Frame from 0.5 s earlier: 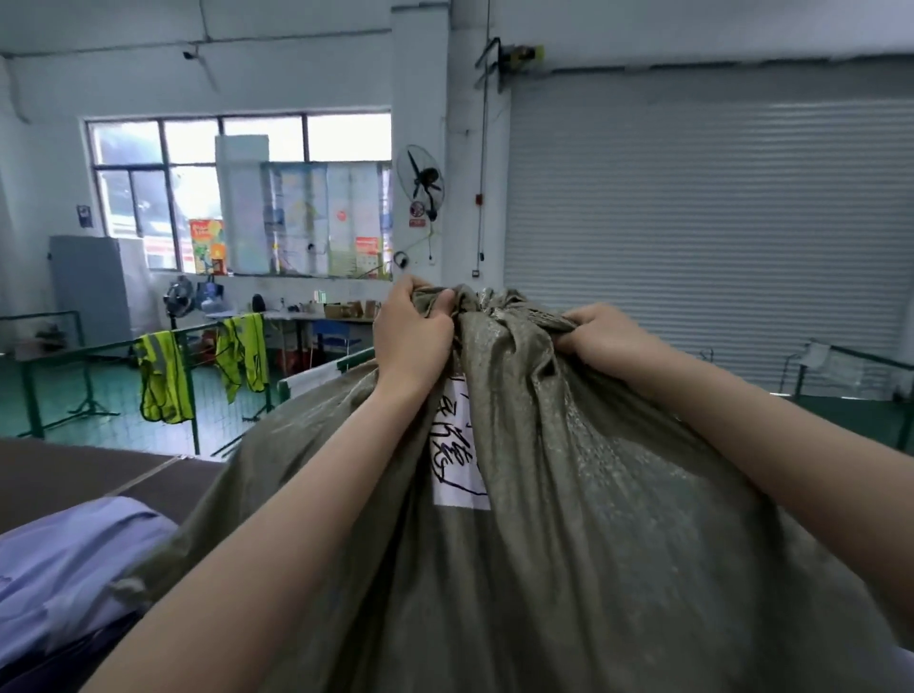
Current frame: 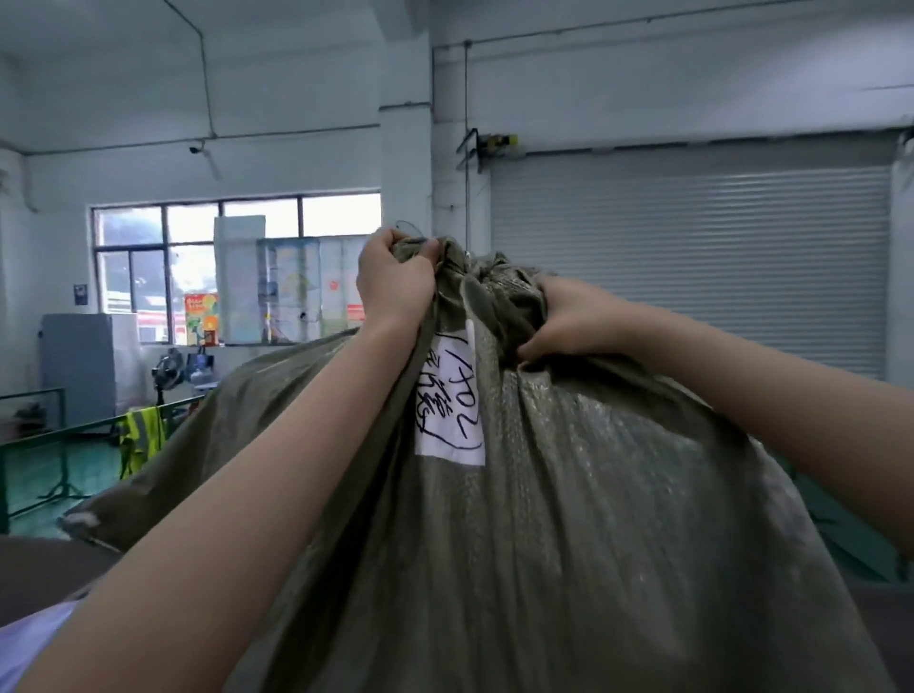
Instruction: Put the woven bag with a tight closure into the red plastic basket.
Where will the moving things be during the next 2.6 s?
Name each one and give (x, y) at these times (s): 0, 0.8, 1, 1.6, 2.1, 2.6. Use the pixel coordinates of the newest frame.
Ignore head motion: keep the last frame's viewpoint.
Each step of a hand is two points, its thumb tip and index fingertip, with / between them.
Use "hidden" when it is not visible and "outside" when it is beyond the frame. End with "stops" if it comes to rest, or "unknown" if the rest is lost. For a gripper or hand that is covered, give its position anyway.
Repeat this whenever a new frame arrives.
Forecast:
gray-green woven bag: (493, 500) (469, 386) (459, 376) (425, 396) (439, 456) (456, 482)
left hand: (435, 239)/(426, 248) (416, 172)/(404, 179) (416, 182)/(405, 190) (395, 268)/(389, 273) (402, 358)/(400, 362) (417, 453)/(411, 453)
right hand: (509, 361)/(516, 313) (535, 227)/(521, 198) (524, 231)/(512, 209) (475, 302)/(460, 295) (472, 376)/(461, 369) (462, 480)/(464, 474)

